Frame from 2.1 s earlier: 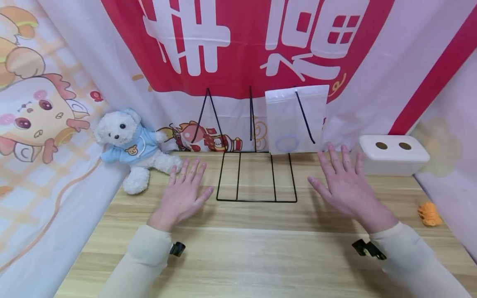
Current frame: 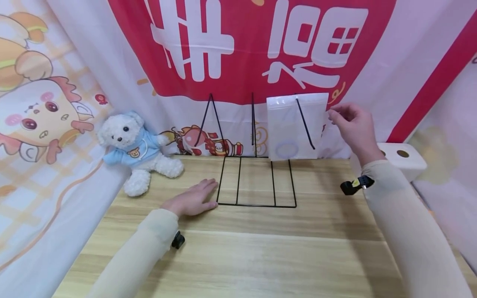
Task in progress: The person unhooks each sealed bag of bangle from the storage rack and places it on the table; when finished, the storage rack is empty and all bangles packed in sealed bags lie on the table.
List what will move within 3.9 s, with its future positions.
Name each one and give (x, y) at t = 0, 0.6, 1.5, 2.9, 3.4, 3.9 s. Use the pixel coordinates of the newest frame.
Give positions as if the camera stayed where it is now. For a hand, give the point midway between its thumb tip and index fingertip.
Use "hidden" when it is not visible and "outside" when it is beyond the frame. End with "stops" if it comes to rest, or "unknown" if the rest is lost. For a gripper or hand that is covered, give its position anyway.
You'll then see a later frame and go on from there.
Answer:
sealed bag with purple bangle: (296, 127) (296, 127) (295, 127) (295, 131) (295, 133) (301, 137)

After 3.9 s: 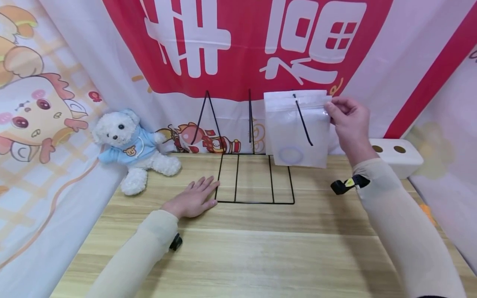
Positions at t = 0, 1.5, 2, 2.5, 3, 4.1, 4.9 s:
sealed bag with purple bangle: (299, 134) (302, 153) (303, 159) (304, 165) (304, 172) (317, 183) (347, 194)
right hand: (322, 100) (334, 122) (335, 129) (338, 136) (339, 142) (358, 154) (389, 169)

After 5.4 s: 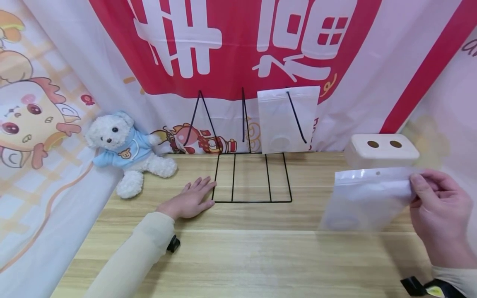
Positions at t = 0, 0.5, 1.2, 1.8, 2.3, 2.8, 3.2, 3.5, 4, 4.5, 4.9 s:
sealed bag with purple bangle: hidden hidden hidden (377, 198) (376, 203) (366, 208) (366, 210) (366, 211) (367, 213) (364, 214) (351, 216)
right hand: (408, 173) (430, 179) (434, 176) (416, 168) (402, 170) (390, 174) (387, 175) (385, 178) (387, 179) (389, 179) (388, 175)

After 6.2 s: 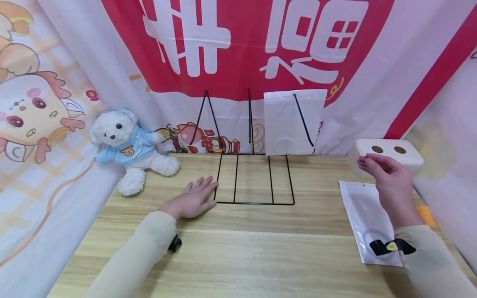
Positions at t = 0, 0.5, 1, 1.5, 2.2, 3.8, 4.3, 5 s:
right hand: (361, 155) (343, 139) (333, 124) (327, 111) (322, 97) stops

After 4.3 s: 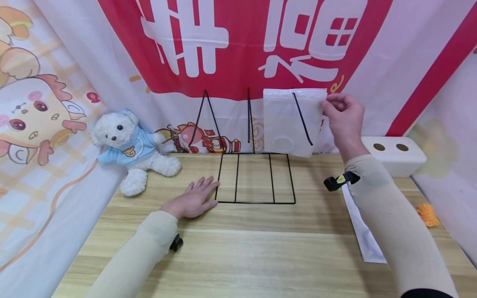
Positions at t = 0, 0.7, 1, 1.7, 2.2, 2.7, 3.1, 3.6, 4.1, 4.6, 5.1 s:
sealed bag with white bangle: (293, 123) (293, 128) (295, 132) (297, 139) (300, 147) (301, 154) (302, 158) (304, 165) (306, 171) (309, 176) (321, 186)
right hand: (319, 97) (320, 98) (322, 101) (328, 110) (333, 118) (335, 125) (336, 129) (340, 136) (344, 142) (350, 147) (365, 159)

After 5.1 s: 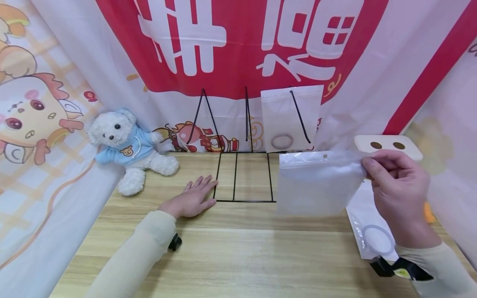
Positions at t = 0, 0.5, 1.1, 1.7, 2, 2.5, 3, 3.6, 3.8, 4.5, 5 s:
sealed bag with white bangle: (318, 184) (334, 200) (347, 220) (346, 214) (340, 209) (332, 208) (331, 210) (331, 218) stops
right hand: (362, 157) (378, 179) (393, 200) (386, 189) (376, 179) (360, 170) (349, 173) (344, 178) stops

